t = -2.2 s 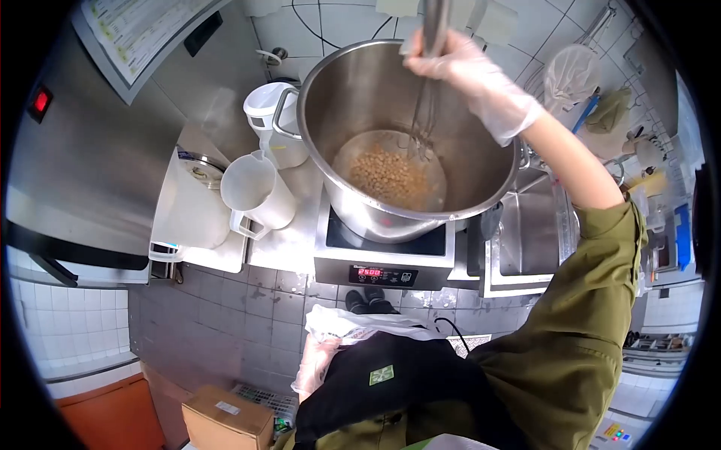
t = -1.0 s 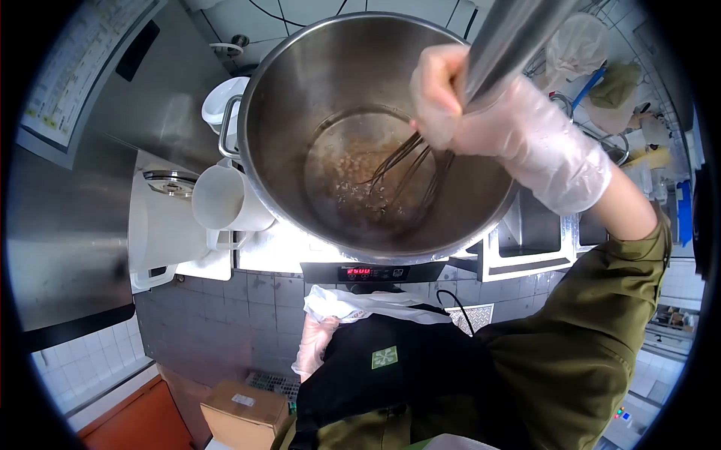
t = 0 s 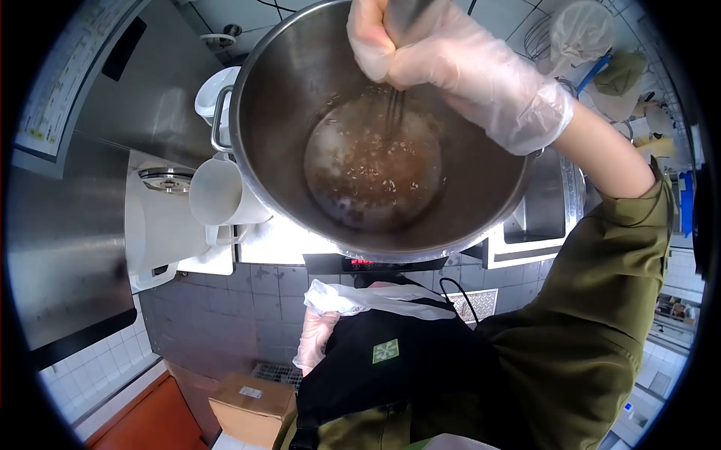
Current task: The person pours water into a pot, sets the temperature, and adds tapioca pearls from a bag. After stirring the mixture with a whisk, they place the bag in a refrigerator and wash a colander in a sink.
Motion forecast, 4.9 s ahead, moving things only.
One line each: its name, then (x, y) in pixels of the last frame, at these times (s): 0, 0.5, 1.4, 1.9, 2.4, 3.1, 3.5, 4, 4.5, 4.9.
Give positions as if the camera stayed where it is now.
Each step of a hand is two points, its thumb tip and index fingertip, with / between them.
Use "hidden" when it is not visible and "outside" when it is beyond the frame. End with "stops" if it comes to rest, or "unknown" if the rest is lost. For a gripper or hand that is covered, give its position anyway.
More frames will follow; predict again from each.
large steel whisk: (395, 96) (455, 80) (436, 53) (374, 64) (400, 46) (433, 64) (407, 134) (371, 71) (437, 134) (367, 75)
left hand: (338, 307)/(329, 291) (335, 308)/(328, 290) (328, 309)/(320, 290) (332, 305)/(323, 285) (332, 306)/(323, 285) (329, 308)/(321, 292) (334, 313)/(326, 297) (333, 315)/(324, 298) (335, 315)/(326, 300) (338, 322)/(327, 304)
right hand: (366, 54)/(382, 46) (472, 55)/(470, 31) outside outside outside outside outside outside outside outside

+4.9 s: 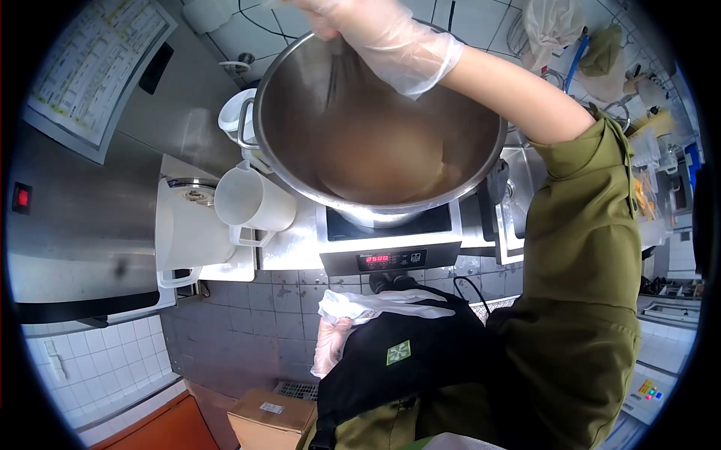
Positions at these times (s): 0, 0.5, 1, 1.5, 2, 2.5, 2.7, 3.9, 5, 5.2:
large steel whisk: (342, 65) (379, 75) (394, 81) (445, 46) (392, 85) (542, 41) (612, 70) (691, 204) (592, 146) (596, 133)
white bag of tapioca pearls: (364, 306) (363, 307) (364, 307) (368, 311) (367, 318) (367, 319) (369, 319) (373, 314) (473, 279) (485, 273)
left hand: (353, 319)/(342, 302) (351, 323)/(341, 305) (350, 319)/(342, 304) (351, 323)/(347, 309) (352, 330)/(346, 318) (351, 332)/(346, 319) (352, 332)/(348, 319) (357, 328)/(354, 310) (466, 293)/(458, 282) (482, 285)/(472, 276)

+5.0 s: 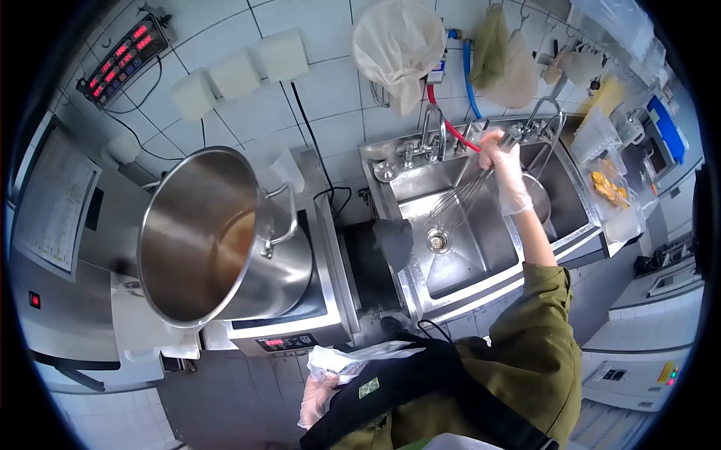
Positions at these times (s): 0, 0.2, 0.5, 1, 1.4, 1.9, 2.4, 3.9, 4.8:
large steel whisk: (471, 183) (474, 166) (404, 80) (378, 8) (401, 12) (390, 29) (330, 34) hidden hidden
white bag of tapioca pearls: (347, 360) (356, 354) (362, 339) (357, 340) (358, 336) (355, 345) (273, 404) (133, 407) (111, 323)
left hand: (336, 374)/(333, 364) (344, 369)/(342, 358) (361, 355)/(351, 346) (355, 352)/(345, 346) (356, 348)/(346, 341) (351, 363)/(343, 356) (284, 416)/(271, 414) (135, 415)/(138, 411) (115, 332)/(115, 330)
right hand: (485, 146)/(483, 142) (472, 142)/(472, 142) (373, 1)/(373, 6) outside outside outside outside (145, 386)/(147, 381) (125, 379)/(128, 376)

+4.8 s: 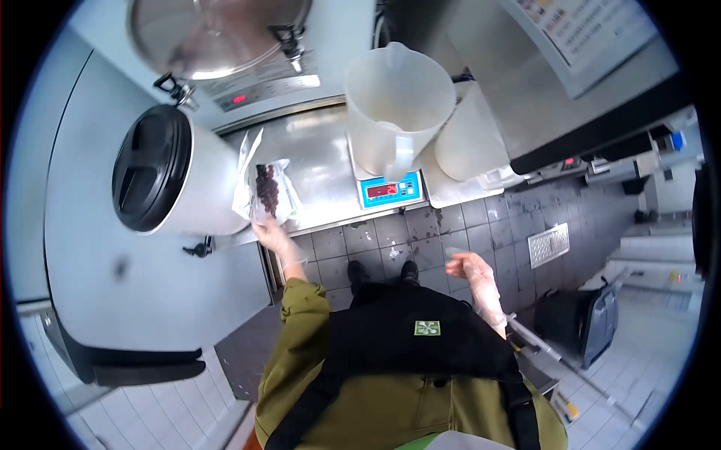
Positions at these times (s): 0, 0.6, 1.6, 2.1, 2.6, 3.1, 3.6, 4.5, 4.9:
white bag of tapioca pearls: (268, 191) (276, 186) (276, 186) (276, 186) (276, 186) (276, 186) (276, 186) (263, 195) (290, 227)
round steel pot lid: (214, 22) (214, 22) (214, 22) (214, 22) (214, 22) (214, 22) (205, 2) (91, 391) (250, 446)
left hand: (266, 214)/(262, 212) (277, 236)/(265, 234) (598, 6)/outside outside unknown
right hand: (468, 259)/(453, 257) (531, 260)/(519, 253) (623, 185)/(616, 182) (618, 169)/(612, 168) (614, 171)/(608, 170) (599, 196)/(590, 194) (513, 255)/(500, 256) (229, 208)/(241, 202) (284, 225)/(285, 229)

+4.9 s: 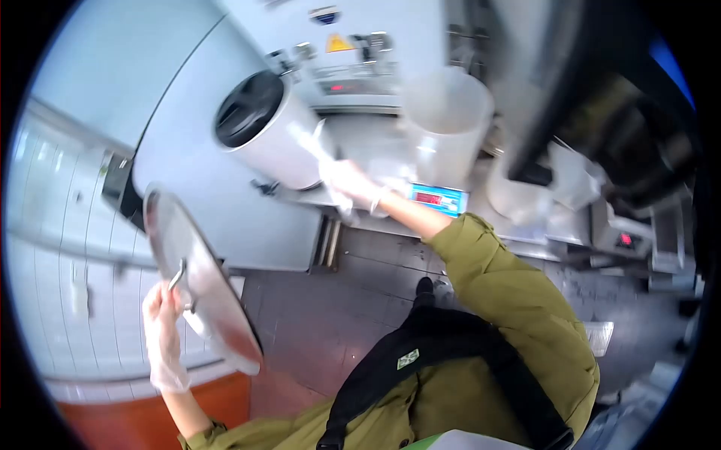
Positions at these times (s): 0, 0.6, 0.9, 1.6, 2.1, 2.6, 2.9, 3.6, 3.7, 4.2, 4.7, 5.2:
white bag of tapioca pearls: (337, 186) (564, 336) (605, 354) (663, 294) (678, 293) hidden hidden hidden hidden hidden hidden hidden
round steel pot lid: (203, 281) (639, 379) hidden (679, 151) (670, 136) hidden hidden hidden hidden hidden hidden hidden
left hand: (167, 286)/(175, 300) (637, 345)/(632, 351) unknown
right hand: (330, 177)/(331, 182) (572, 367)/(565, 356) (621, 365)/(617, 359) (676, 299)/(673, 295) (688, 304)/(686, 302) unknown

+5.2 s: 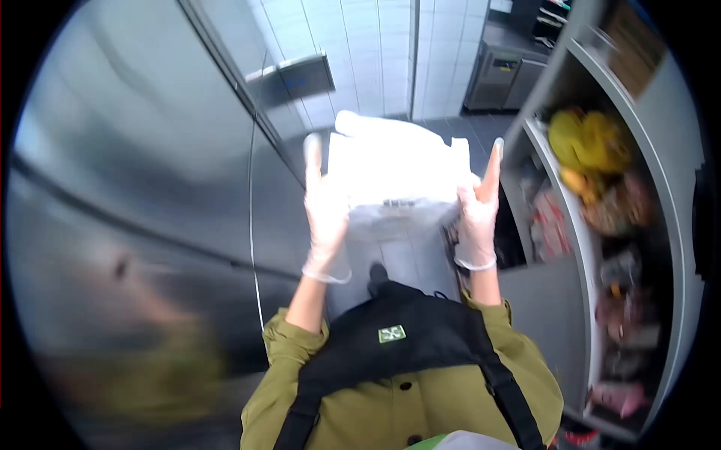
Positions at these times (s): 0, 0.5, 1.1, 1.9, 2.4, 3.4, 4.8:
white bag of tapioca pearls: (397, 180) (428, 36) (537, 48) (614, 91) (635, 102) (623, 73) (562, 19)
left hand: (347, 181)/(344, 159) (405, 28)/(408, 20) (532, 36)/(532, 38) (612, 85)/(613, 85) (632, 96)/(632, 97) (621, 68)/(621, 68) (549, 2)/outside
right hand: (462, 183)/(484, 146) (459, 46)/(459, 40) (555, 58)/(555, 59) (619, 100)/(619, 98) (640, 108)/(639, 108) (626, 77)/(625, 74) (564, 19)/(564, 20)

